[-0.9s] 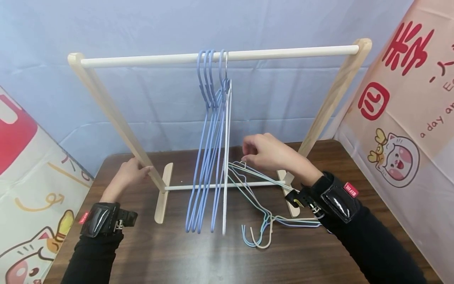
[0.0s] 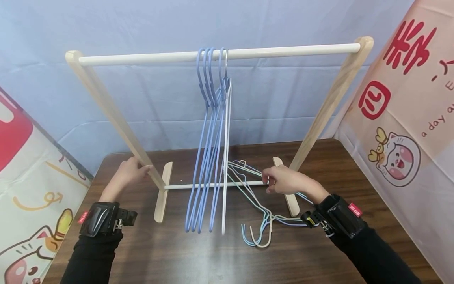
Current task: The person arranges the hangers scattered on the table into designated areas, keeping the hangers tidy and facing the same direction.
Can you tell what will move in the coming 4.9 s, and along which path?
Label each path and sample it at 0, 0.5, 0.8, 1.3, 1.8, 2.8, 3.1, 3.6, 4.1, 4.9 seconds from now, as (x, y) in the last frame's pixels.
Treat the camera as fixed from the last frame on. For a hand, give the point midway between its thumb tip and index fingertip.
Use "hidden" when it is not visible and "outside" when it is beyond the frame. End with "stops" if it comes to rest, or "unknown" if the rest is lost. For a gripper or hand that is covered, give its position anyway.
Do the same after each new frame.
beige wire hanger: (281, 201) (281, 201) (281, 201) (282, 201) (282, 200) (282, 200) (283, 200) (284, 198) (285, 191) (288, 184)
right hand: (272, 188) (279, 203) (282, 212) (284, 217) (284, 217) (285, 216) (286, 214) (289, 211) (293, 199) (302, 186)

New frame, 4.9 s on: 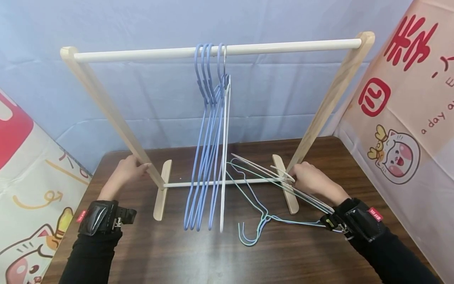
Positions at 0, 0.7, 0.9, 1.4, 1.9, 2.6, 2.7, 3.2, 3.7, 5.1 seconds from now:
beige wire hanger: (287, 182) (289, 178) (290, 177) (289, 170) (289, 172) (288, 172) (287, 172) (284, 169) (279, 165) (263, 152)
right hand: (301, 184) (303, 177) (303, 175) (304, 170) (300, 169) (296, 170) (295, 169) (292, 166) (288, 161) (266, 138)

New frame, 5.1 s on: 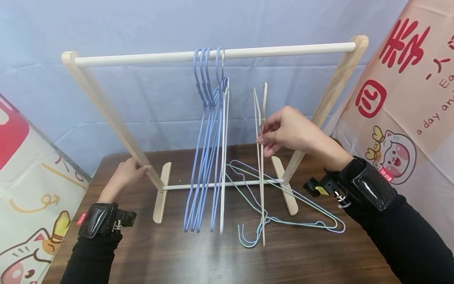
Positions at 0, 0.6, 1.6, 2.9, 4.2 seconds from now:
beige wire hanger: (261, 153) (255, 144) (245, 138) (234, 142) (231, 143)
right hand: (264, 140) (259, 129) (247, 114) (236, 117) (250, 141)

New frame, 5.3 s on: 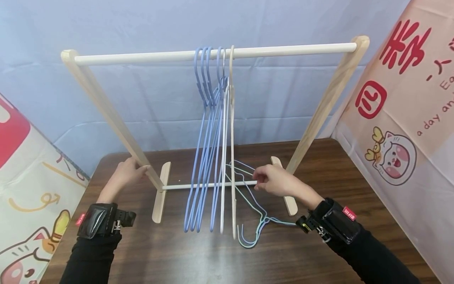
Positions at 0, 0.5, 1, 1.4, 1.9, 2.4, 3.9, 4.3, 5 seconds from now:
mint green wire hanger: (275, 205) (275, 205) (274, 205) (273, 204) (273, 204) (274, 201) (278, 190) (281, 187) (280, 182)
right hand: (260, 185) (269, 203) (273, 216) (273, 217) (274, 216) (278, 212) (289, 190) (289, 185) (291, 177)

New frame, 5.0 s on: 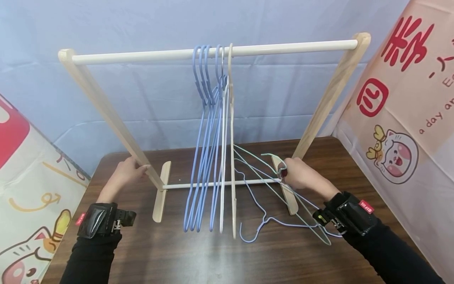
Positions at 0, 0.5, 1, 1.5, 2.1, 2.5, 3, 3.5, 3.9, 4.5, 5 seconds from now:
mint green wire hanger: (280, 181) (280, 178) (279, 175) (276, 167) (274, 157) (272, 150) (267, 141) (263, 134) (260, 128) (249, 125) (244, 135)
right hand: (292, 177) (288, 176) (288, 171) (285, 162) (280, 151) (280, 142) (273, 133) (270, 123) (265, 114) (252, 109) (248, 114)

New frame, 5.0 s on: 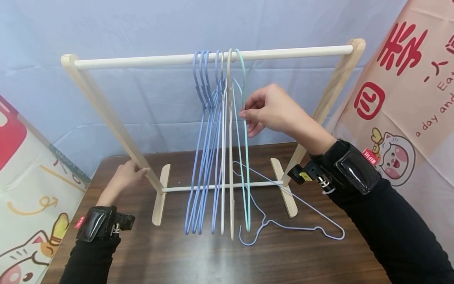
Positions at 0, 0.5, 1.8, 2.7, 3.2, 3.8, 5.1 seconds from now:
right hand: (247, 117) (249, 116) (257, 132) (264, 162) (267, 184) (271, 211) (279, 220)

